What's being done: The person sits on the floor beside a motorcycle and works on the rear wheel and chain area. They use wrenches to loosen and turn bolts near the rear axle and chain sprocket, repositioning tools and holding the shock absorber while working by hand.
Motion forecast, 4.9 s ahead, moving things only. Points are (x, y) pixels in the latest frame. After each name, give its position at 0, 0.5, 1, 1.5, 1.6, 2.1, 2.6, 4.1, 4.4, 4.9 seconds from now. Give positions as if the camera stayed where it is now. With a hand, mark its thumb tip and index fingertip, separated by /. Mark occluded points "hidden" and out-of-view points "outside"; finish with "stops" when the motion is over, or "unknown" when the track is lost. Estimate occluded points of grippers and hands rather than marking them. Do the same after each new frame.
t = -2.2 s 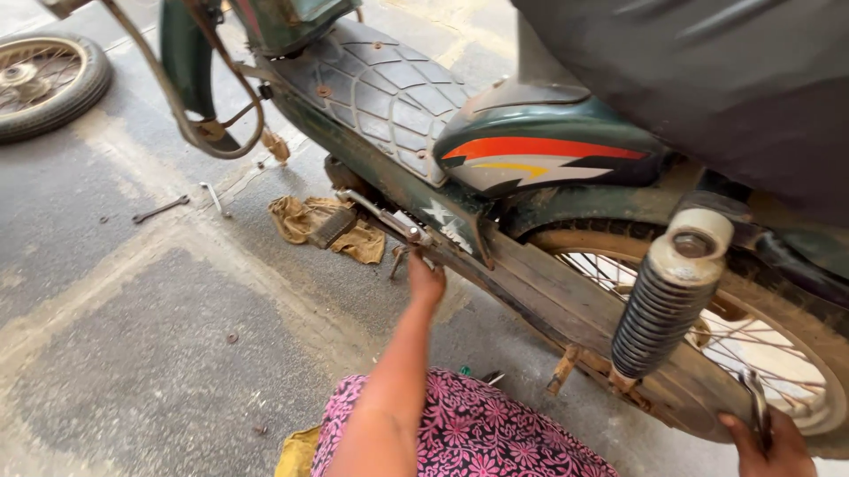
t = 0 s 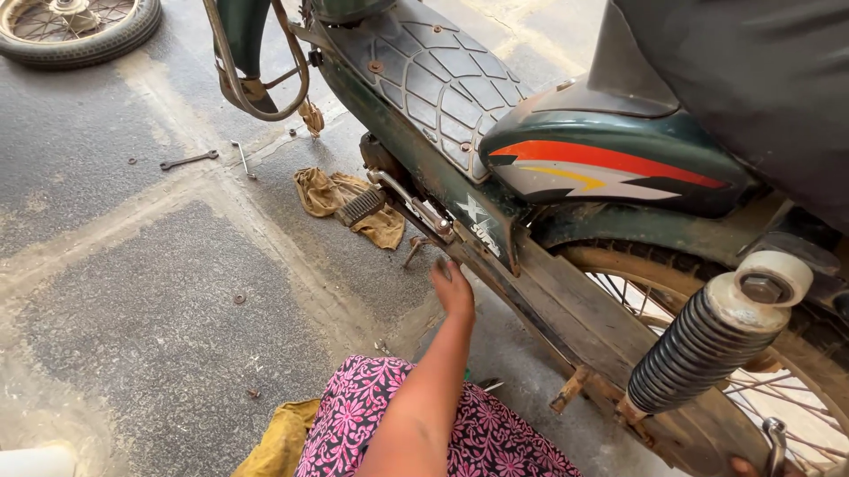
silver ring wrench: (776, 453) (769, 453) (769, 458) (766, 468) (764, 466) outside outside outside outside outside
rusty lower chain guard half: (547, 355) (551, 355) (554, 357) (554, 364) (554, 363) (555, 362) (568, 362) (596, 382) stops
left hand: (452, 260)/(449, 260) (457, 268)/(454, 239) (457, 256)/(451, 235) (471, 261)/(455, 233) (471, 261)/(459, 235) (473, 256)/(473, 233) (472, 253)/(472, 229) (590, 364)/(579, 362) (584, 350)/(577, 358) (588, 347)/(580, 360)
right hand: (792, 434)/(825, 443) (735, 447)/(764, 458) (727, 453)/(756, 472) (731, 457)/(755, 466) (730, 457)/(754, 465) (725, 473)/outside (726, 467)/outside (735, 459)/(765, 471) (730, 458)/(762, 469) (730, 474)/outside

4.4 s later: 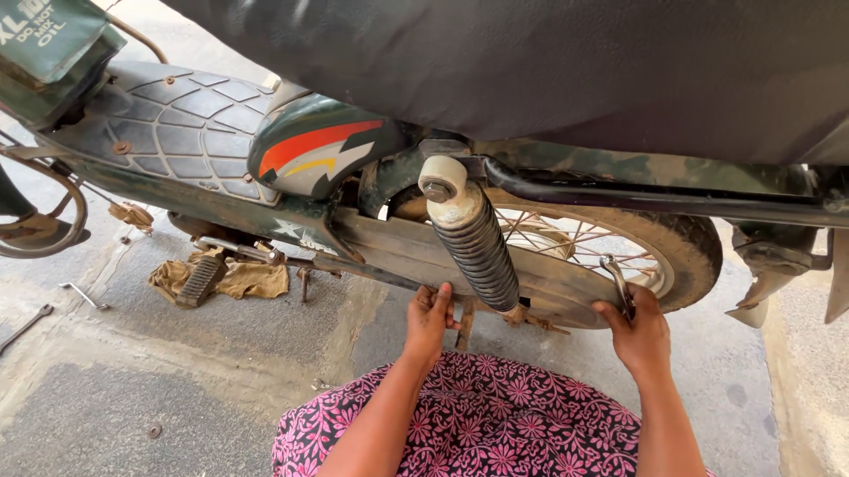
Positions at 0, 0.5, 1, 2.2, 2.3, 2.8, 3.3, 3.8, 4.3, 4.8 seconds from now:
silver ring wrench: (626, 299) (632, 310) (632, 311) (630, 308) (630, 305) (633, 303) (629, 308) (630, 311) (632, 316) (628, 327)
left hand: (449, 286)/(450, 296) (450, 282)/(453, 296) (469, 292)/(471, 304) (479, 303)/(484, 285) (478, 304)/(482, 285) (482, 313)/(486, 293) (483, 306)/(486, 290) (487, 310)/(488, 298) stops
right hand: (594, 302)/(623, 294) (598, 315)/(630, 308) (600, 314)/(630, 305) (598, 312)/(630, 299) (598, 311)/(631, 297) (602, 304)/(632, 292) (598, 312)/(631, 299) (598, 315)/(628, 303) (591, 325)/(626, 297) (591, 338)/(618, 310)

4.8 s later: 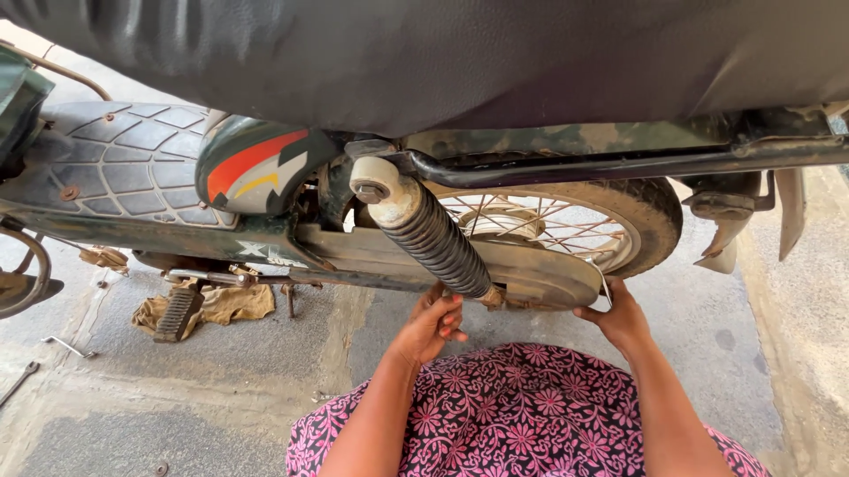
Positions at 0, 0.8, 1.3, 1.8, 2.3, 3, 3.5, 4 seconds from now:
silver ring wrench: (609, 294) (614, 297) (623, 303) (625, 325) (630, 330) (638, 336) (634, 342) (632, 334)
rusty lower chain guard half: (470, 299) (475, 303) (474, 296) (441, 300) (443, 304) stops
left hand: (459, 297)/(460, 289) (458, 296)/(459, 293) (398, 293)/(408, 293) (344, 289)/(366, 281) (327, 287)/(353, 276) (314, 291)/(368, 278) (296, 279)/(345, 276) (303, 281)/(350, 275)
right hand: (574, 310)/(597, 278) (579, 308)/(598, 280) (584, 301)/(604, 278) (584, 309)/(604, 294) (590, 316)/(610, 302) (598, 319)/(618, 307) (593, 322)/(613, 304) (600, 301)/(614, 295)

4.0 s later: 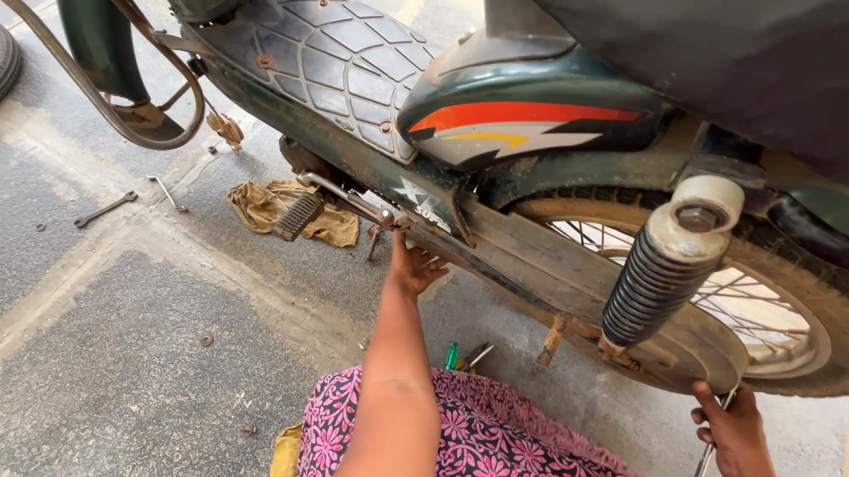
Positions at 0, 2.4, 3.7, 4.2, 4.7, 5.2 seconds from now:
silver ring wrench: (715, 431) (625, 308) hidden hidden hidden hidden
rusty lower chain guard half: (531, 314) (492, 284) (458, 257) (507, 260) (496, 253) (499, 258)
left hand: (399, 226)/(437, 240) (423, 236)/(410, 236) (389, 192)/(384, 186) (383, 193)/(378, 186) (369, 190)/(366, 184) (371, 186)/(367, 182)
right hand: (696, 384)/(708, 383) (594, 319)/(603, 307) (503, 295)/(521, 297) (481, 249)/(491, 254) (476, 196)/(461, 199) (479, 193)/(469, 203)

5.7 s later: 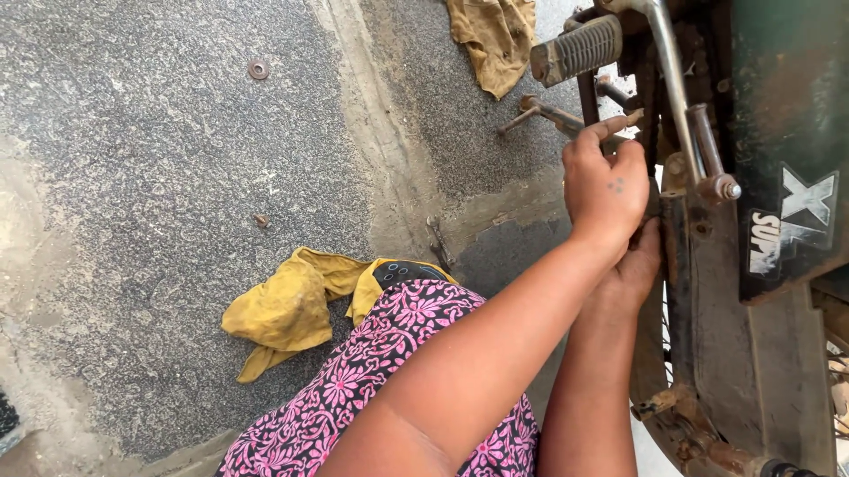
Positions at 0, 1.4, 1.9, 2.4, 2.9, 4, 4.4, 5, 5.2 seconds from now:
left hand: (630, 145)/(621, 124) (634, 144)/(626, 126) (637, 146)/(628, 131) (639, 147)/(629, 133) (641, 147)/(632, 131) (635, 150)/(627, 133) (634, 153)/(624, 136) (642, 158)/(632, 145) (641, 157)/(630, 144)
right hand: (655, 216)/(636, 195) (647, 215)/(633, 188) (652, 218)/(636, 191) (650, 221)/(639, 195) (649, 220)/(640, 193) (638, 216)/(629, 193) (645, 222)/(631, 193) (650, 230)/(633, 203) (646, 233)/(633, 204)

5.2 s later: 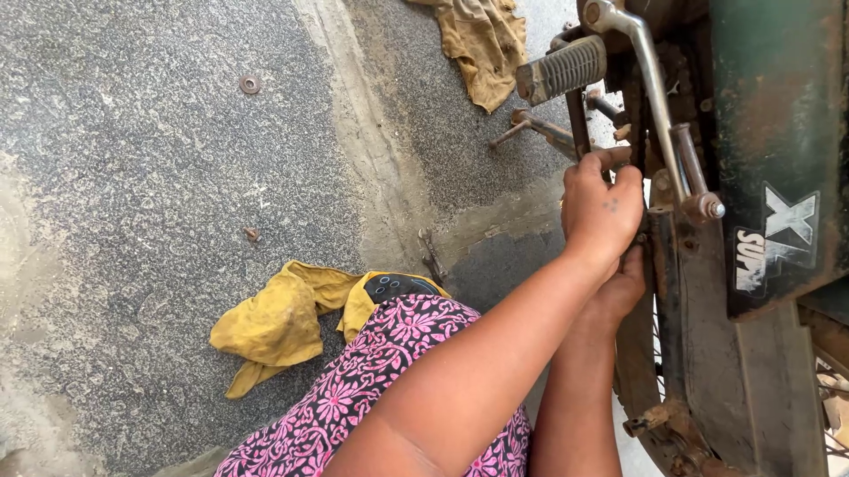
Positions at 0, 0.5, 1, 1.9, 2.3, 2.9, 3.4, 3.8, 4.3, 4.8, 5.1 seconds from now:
rusty lower chain guard half: (635, 358) (633, 359) (623, 346) (630, 366) (625, 412) (629, 431) (634, 420) (632, 416) (600, 409) (601, 414) (619, 423)
left hand: (629, 169)/(618, 156) (629, 170)/(617, 157) (617, 173)/(608, 162) (588, 239)/(597, 219) (573, 248)/(574, 246) (527, 281)/(528, 276) (552, 268)/(546, 270) (539, 270)/(540, 267) (550, 271)/(554, 270) (538, 272)/(542, 272) (556, 274)/(557, 274)
right hand: (638, 242)/(624, 214) (637, 238)/(621, 216) (492, 266)/(493, 263) (537, 346)/(550, 337) (576, 468)/(579, 452) outside outside outside outside outside outside

